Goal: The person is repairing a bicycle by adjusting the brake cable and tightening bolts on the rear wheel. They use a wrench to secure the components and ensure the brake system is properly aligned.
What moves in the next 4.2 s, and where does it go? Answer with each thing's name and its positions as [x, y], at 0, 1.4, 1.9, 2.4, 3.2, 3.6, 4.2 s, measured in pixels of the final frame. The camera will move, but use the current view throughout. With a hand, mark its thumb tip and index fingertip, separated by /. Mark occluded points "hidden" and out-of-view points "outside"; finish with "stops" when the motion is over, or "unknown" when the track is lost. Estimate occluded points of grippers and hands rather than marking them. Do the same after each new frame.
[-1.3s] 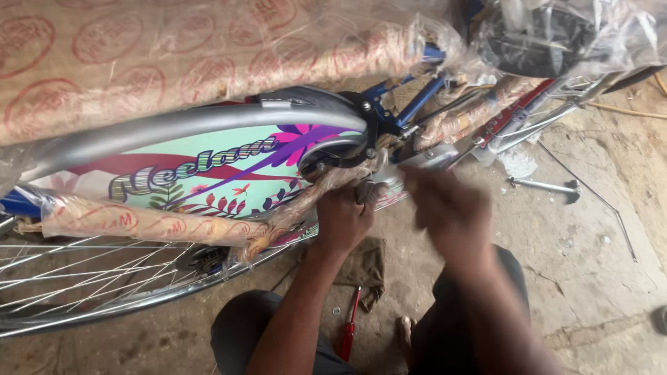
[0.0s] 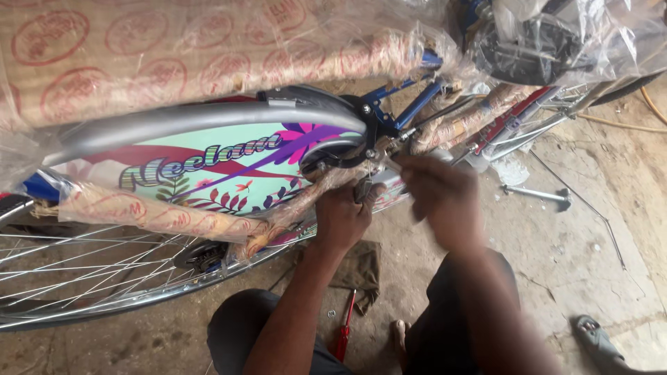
small steel wrench: [391, 164] [396, 164] [410, 186] [398, 155] [404, 158] [397, 160] [402, 157]
silver open-ended spanner: [362, 192] [361, 202] [357, 210] [363, 201] [360, 198] stops
left hand: [382, 191]/[362, 201] [381, 205]/[362, 206] [379, 199]/[370, 197] [379, 182]/[371, 173] [374, 179]/[369, 176] stops
right hand: [408, 177]/[401, 166] [405, 204]/[399, 180] [439, 205]/[430, 184] [418, 156]/[406, 152] [426, 160]/[413, 158] [414, 164]/[406, 158] [420, 164]/[414, 158]

